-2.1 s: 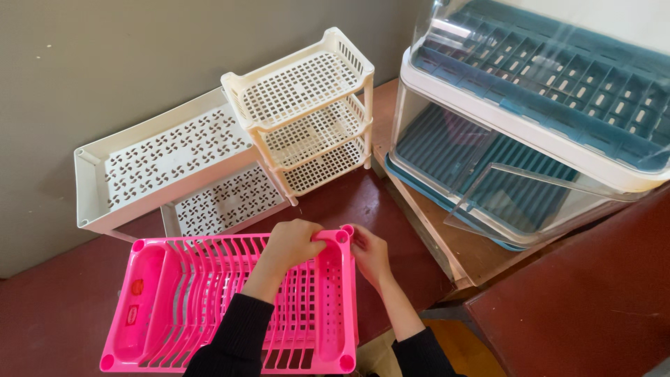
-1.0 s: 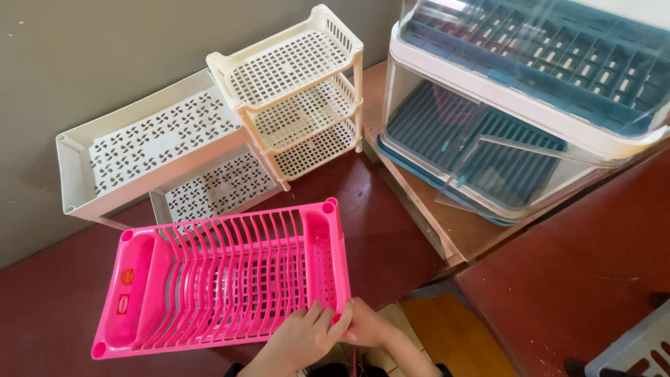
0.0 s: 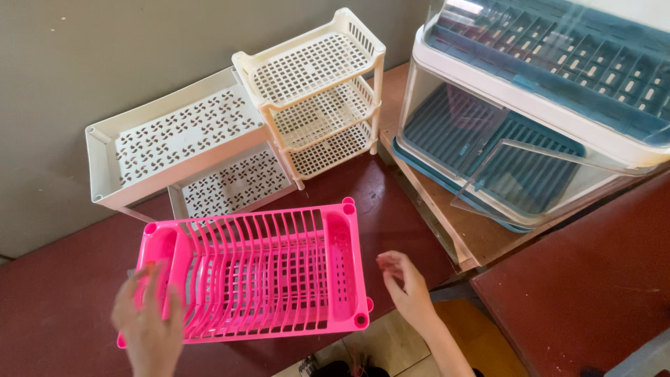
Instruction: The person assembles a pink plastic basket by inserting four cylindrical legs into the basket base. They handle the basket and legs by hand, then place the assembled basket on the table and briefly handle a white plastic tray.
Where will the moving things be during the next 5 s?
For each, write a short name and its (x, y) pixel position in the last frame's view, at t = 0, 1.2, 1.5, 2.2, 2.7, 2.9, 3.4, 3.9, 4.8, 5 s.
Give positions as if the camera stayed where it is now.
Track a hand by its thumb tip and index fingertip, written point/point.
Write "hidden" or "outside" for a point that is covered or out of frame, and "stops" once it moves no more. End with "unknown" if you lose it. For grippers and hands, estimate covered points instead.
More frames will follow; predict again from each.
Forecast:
pink slotted dish rack tray: (249, 272) (276, 245) (277, 242) (277, 239) (287, 236) (285, 237) (287, 235) (292, 233) (299, 231) (299, 234)
pink lattice basket base: (274, 278) (286, 261) (286, 258) (286, 258) (288, 258) (289, 262) (289, 259) (292, 257) (287, 257) (285, 258)
left hand: (173, 293)/(158, 270) (159, 276)/(168, 260) (170, 262)/(173, 252) (182, 256)/(170, 267) (194, 249)/(178, 254) (189, 251)/(171, 263) (205, 257)/(175, 266) (204, 253)/(186, 255) (202, 261)/(188, 261) (203, 263)/(190, 257)
right hand: (382, 277)/(377, 256) (373, 243)/(368, 242) (372, 241)/(367, 239) (370, 239)/(366, 234) (380, 236)/(373, 231) (378, 233)/(373, 229) (378, 229)/(372, 226) (381, 227)/(380, 222) (287, 283)/(277, 272) (287, 284)/(276, 271)

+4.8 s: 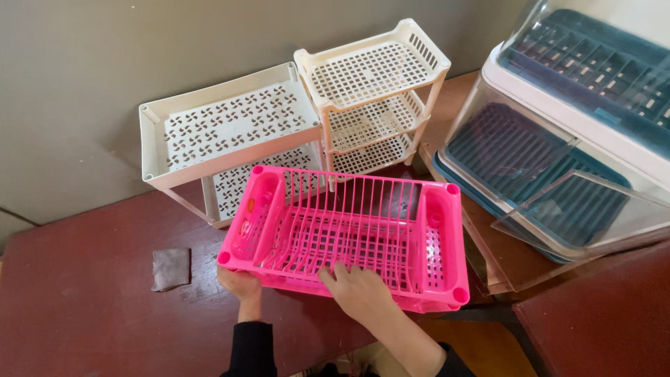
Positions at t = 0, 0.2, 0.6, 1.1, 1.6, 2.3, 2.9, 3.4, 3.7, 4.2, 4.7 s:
pink slotted dish rack tray: (348, 232) (349, 235) (357, 225) (363, 230) (360, 234) (362, 230) (362, 237) (362, 229) (355, 225) (356, 225) (352, 230)
pink lattice basket base: (348, 257) (348, 258) (350, 249) (354, 251) (348, 251) (344, 249) (342, 248) (341, 243) (335, 239) (339, 244) (343, 249)
left hand: (246, 250)/(233, 249) (249, 252)/(237, 244) (253, 268)/(247, 252) (249, 269)/(253, 269) (263, 225)/(260, 204) (277, 189)/(286, 186) (289, 209)/(292, 199) (287, 206)/(288, 200) (256, 207)/(250, 187) (264, 240)/(268, 207) (253, 243)/(261, 218)
right hand: (339, 283)/(330, 271) (340, 284)/(330, 270) (357, 281)/(343, 268) (363, 284)/(349, 272) (351, 289)/(351, 271) (356, 281)/(346, 268) (359, 281)/(348, 267) (369, 276)/(353, 262) (367, 277)/(355, 263) (369, 272)/(352, 252) (454, 277)/(465, 260)

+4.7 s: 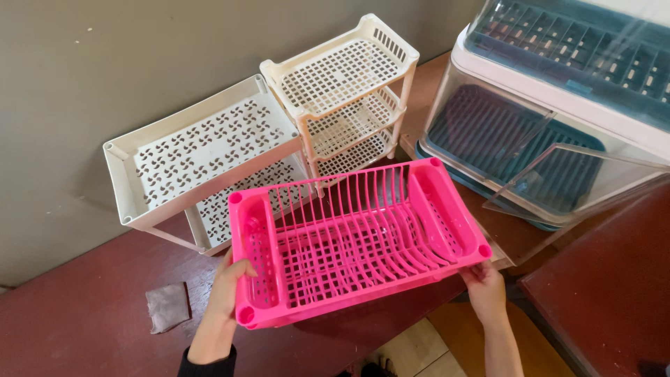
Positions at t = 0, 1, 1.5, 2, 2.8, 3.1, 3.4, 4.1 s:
pink slotted dish rack tray: (351, 239) (342, 243) (340, 243) (334, 240) (332, 235) (331, 239) (328, 237) (324, 242)
left hand: (252, 272)/(256, 243) (238, 282)/(245, 254) (236, 279)/(243, 252) (227, 268)/(234, 247) (225, 258)/(231, 247) (223, 259)/(230, 249) (221, 261)/(227, 250) (217, 268)/(225, 242)
right hand: (458, 267)/(466, 249) (447, 259)/(451, 248) (446, 263)/(447, 255) (437, 276)/(443, 265) (432, 278)/(434, 269) (433, 276)/(433, 277) (437, 268)/(441, 262) (460, 239)/(452, 210)

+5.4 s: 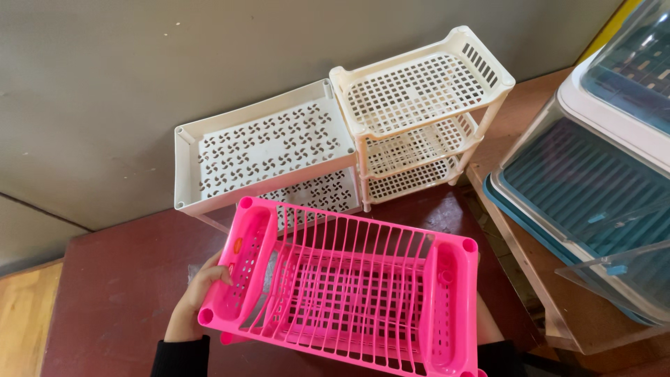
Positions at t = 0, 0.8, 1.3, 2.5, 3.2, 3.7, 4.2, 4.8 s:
pink slotted dish rack tray: (345, 288) (300, 290) (265, 274) (141, 290) (156, 283) (131, 278) (138, 255) (143, 246)
pink lattice basket base: (351, 304) (378, 303) (383, 294) stops
left hand: (226, 279)/(242, 246) (165, 287)/(179, 255) (155, 310)/(168, 281) (79, 304)/(63, 281) (192, 322)/(196, 307) (178, 320)/(188, 294) (185, 282)/(191, 269) (187, 265)/(193, 251)
right hand: (445, 244)/(447, 248) (452, 244)/(466, 254) (466, 262)/(495, 206) (214, 306)/(228, 273) (234, 306)/(243, 286) (215, 287)/(219, 272) (230, 265)/(241, 257) (217, 309)/(223, 295)

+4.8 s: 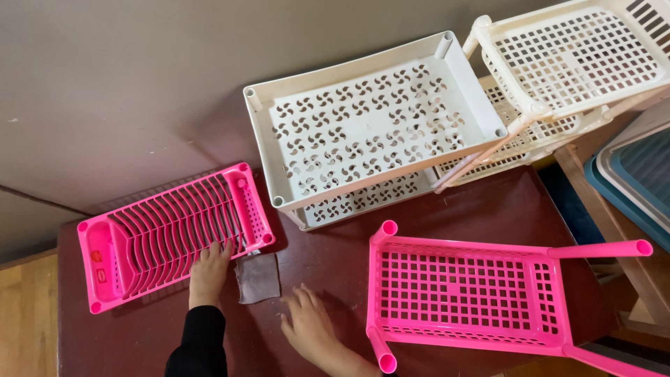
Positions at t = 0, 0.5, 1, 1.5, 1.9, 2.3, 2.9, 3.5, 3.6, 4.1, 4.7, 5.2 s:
pink slotted dish rack tray: (173, 238) (189, 243) stops
pink lattice basket base: (464, 293) (464, 293) (455, 287) (458, 290) (458, 287) (459, 283) (457, 286) (455, 286) (454, 287) (457, 288) (456, 289) (451, 286)
pink cylindrical leg: (381, 350) (381, 350) (369, 339) (369, 337) (372, 336) (371, 335) (368, 337) (365, 338) (368, 331) (372, 348) (367, 343) (364, 319)
left hand: (221, 257)/(227, 240) (347, 328)/(354, 287) (383, 320)/(369, 332) (371, 311)/(369, 326) (370, 308)/(374, 320) (359, 306)/(369, 316) (373, 316)/(369, 325) (371, 316)/(370, 326) (376, 319)/(369, 326) (362, 312)/(372, 324) (368, 313)/(372, 328) (373, 317)/(368, 326)
right hand: (284, 317)/(287, 299) outside/(312, 374) (431, 318)/(435, 283) (432, 314)/(436, 284) (436, 312)/(441, 281) (434, 309)/(440, 277) (437, 315)/(444, 277) stops

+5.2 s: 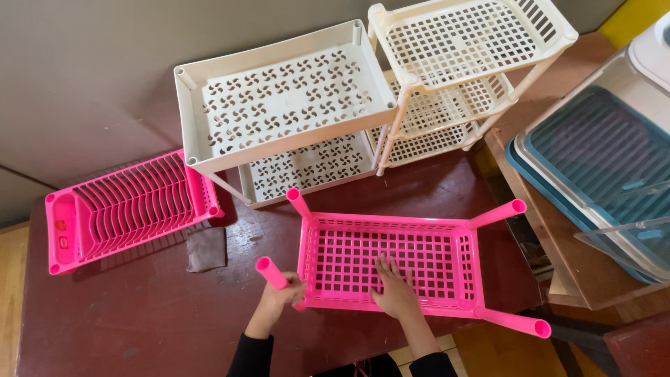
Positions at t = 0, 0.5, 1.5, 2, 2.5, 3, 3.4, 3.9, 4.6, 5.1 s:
pink lattice basket base: (387, 264) (389, 263) (389, 263) (390, 263) (386, 264) (387, 265) (388, 264) (391, 265) (399, 269) (400, 271)
pink cylindrical leg: (277, 279) (207, 253) (178, 196) (169, 196) stops
left hand: (301, 285)/(295, 293) (205, 249)/(209, 242) (174, 216)/(162, 213) (316, 232)/(284, 199) (308, 199)/(308, 195) (313, 196)/(311, 207) (316, 200)/(312, 206) (317, 199)/(313, 210) (313, 199)/(311, 208) (310, 207)/(307, 219)

